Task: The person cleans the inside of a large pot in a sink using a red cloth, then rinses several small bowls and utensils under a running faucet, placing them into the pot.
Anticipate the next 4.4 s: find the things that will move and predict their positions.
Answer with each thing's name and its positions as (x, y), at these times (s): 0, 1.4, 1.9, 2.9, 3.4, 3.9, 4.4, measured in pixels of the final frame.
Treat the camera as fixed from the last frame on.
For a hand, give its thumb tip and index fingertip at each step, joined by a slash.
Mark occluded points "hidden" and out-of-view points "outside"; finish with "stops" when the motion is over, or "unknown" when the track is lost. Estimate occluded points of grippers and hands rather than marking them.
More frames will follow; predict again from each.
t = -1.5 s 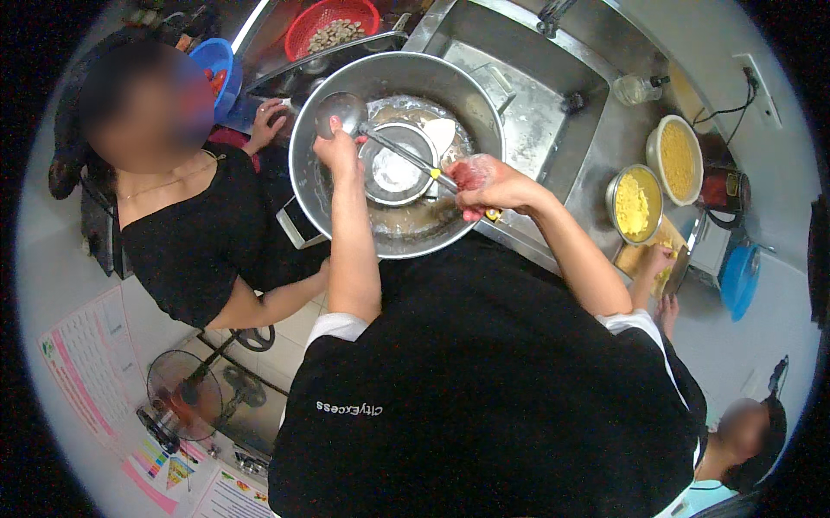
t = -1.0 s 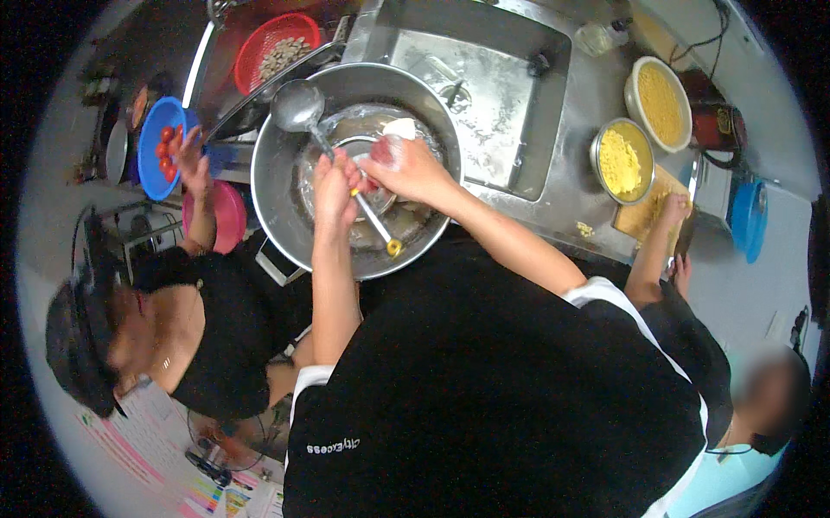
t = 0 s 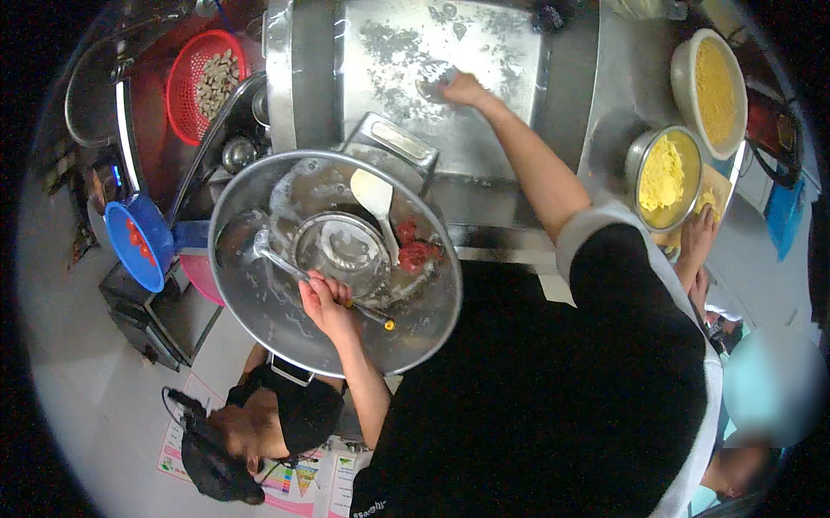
metal ladle with yellow handle: (301, 275) (331, 255) (332, 259) stops
left hand: (313, 276)/(320, 275) (345, 269)/(355, 272) (343, 271)/(353, 274) (344, 273)/(356, 278) stops
right hand: (442, 87)/(446, 87) (438, 101)/(440, 93) (415, 75)/(419, 69) (440, 65)/(436, 59) (446, 69)/(443, 65) (429, 103)/(433, 100) (439, 91)/(441, 88)

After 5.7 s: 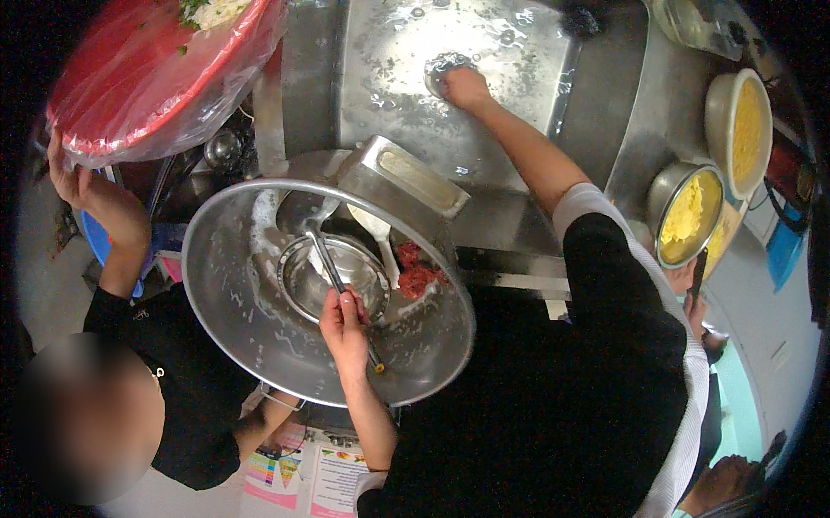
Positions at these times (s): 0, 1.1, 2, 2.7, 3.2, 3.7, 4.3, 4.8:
metal ladle with yellow handle: (335, 277) (334, 274) (338, 272) (344, 271) (345, 264) (359, 251) (358, 241) (367, 259)
metal drain strainer: (447, 74) (447, 74) (448, 74) (458, 57) (468, 52) (480, 35) outside outside
left hand: (345, 293)/(356, 296) (347, 292)/(358, 297) (348, 291)/(360, 294) (352, 288)/(365, 293) (356, 284)/(368, 293) (371, 271)/(377, 277) (370, 266)/(373, 266) (374, 274)/(379, 274)
right hand: (452, 89)/(452, 86) (453, 87)/(454, 87) (455, 91)/(451, 82) (470, 80)/(464, 70) (482, 76)/(476, 69) (512, 66)/(504, 56) outside outside

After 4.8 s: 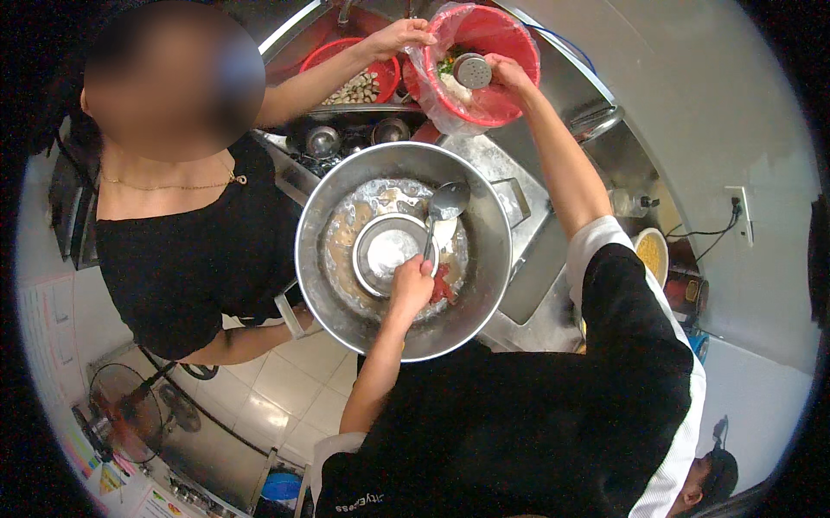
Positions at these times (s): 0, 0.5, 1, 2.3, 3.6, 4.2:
metal ladle with yellow handle: (428, 253) (417, 252) (406, 248) (407, 257) (390, 253) (395, 252)
metal drain strainer: (472, 71) (479, 73) (577, 199) (499, 219) (508, 181) (508, 181)
left hand: (429, 262)/(424, 269) (418, 260)/(417, 268) (406, 256)/(411, 266) (398, 266)/(405, 271) (374, 269)/(366, 258) (314, 269)/(291, 250)
right hand: (482, 65)/(477, 64) (493, 66)/(488, 71) (592, 192)/(580, 189) (497, 221)/(496, 223) (523, 252)/(513, 247) (452, 281)/(452, 267)

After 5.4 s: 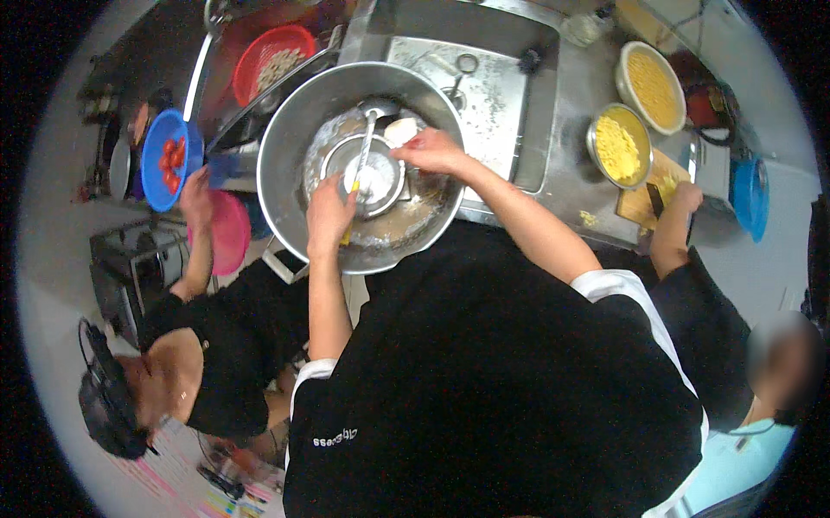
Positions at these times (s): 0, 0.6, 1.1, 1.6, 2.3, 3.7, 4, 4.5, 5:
red cloth: (407, 153) (399, 137) (377, 151) (380, 159) hidden (426, 198) stops
left hand: (353, 193)/(338, 177) (356, 194)/(346, 180) (350, 197)/(340, 185) (326, 187)/(319, 179) (289, 203)/(279, 198) (360, 202)/(350, 202) (364, 201)/(352, 199) (354, 199)/(346, 197) (332, 214)/(324, 208)
right hand: (390, 154)/(406, 158) (389, 136)/(389, 144) (374, 135)/(372, 157) (387, 169)/(388, 162) (420, 206)/(418, 201) (427, 187)/(431, 176) (417, 171)/(422, 160) (405, 169)/(416, 157) (454, 149)/(450, 148)

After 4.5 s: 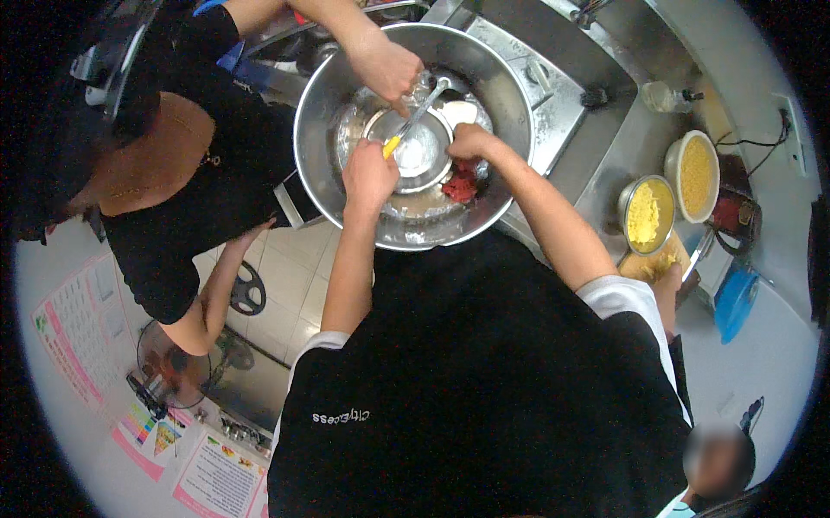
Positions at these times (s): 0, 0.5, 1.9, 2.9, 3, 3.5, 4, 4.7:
metal ladle with yellow handle: (410, 123) (409, 131) (391, 128) (409, 136) stops
small steel bowl: (409, 148) (414, 148) (417, 154) (626, 155) (609, 162) (553, 118) (511, 82) (513, 76)
left hand: (389, 159)/(381, 154) (367, 167)/(360, 157) (381, 181)/(376, 170) (386, 195)/(376, 191) (385, 188)/(377, 181) (385, 181)/(380, 168) (368, 197)/(366, 195) (369, 193)/(367, 192)
right hand: (448, 148)/(461, 140) (521, 157)/(515, 154) (452, 142)/(451, 146) (621, 187)/(629, 171) (608, 190)/(618, 179) (559, 138)/(567, 133) (514, 102)/(523, 100) (587, 32)/(586, 28)

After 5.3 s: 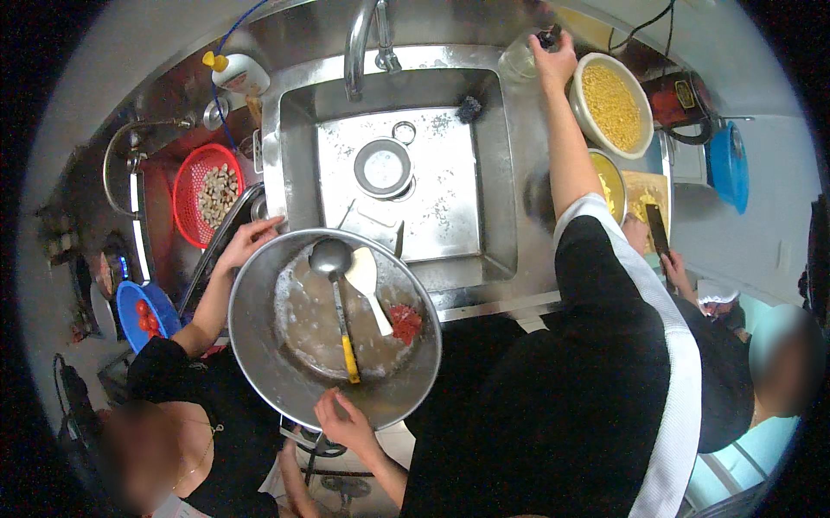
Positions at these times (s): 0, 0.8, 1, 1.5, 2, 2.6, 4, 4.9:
clear soap pump bottle: (527, 54) (433, 178) (434, 170) (427, 158) (424, 155) (422, 157) (430, 157) (436, 157)
left hand: (338, 395)/(334, 393) (338, 396)/(335, 394) (336, 391)/(335, 389) (338, 394)/(336, 392) (338, 395)/(336, 393) (340, 396)/(336, 394) (358, 169)/(349, 171) (363, 162)/(363, 161)
right hand: (538, 37)/(563, 35) (429, 165)/(435, 162) (436, 154)/(439, 152) (437, 136)/(430, 141) (420, 144)/(415, 146) (416, 145)/(413, 146) (429, 135)/(433, 139) (436, 136)/(437, 139)

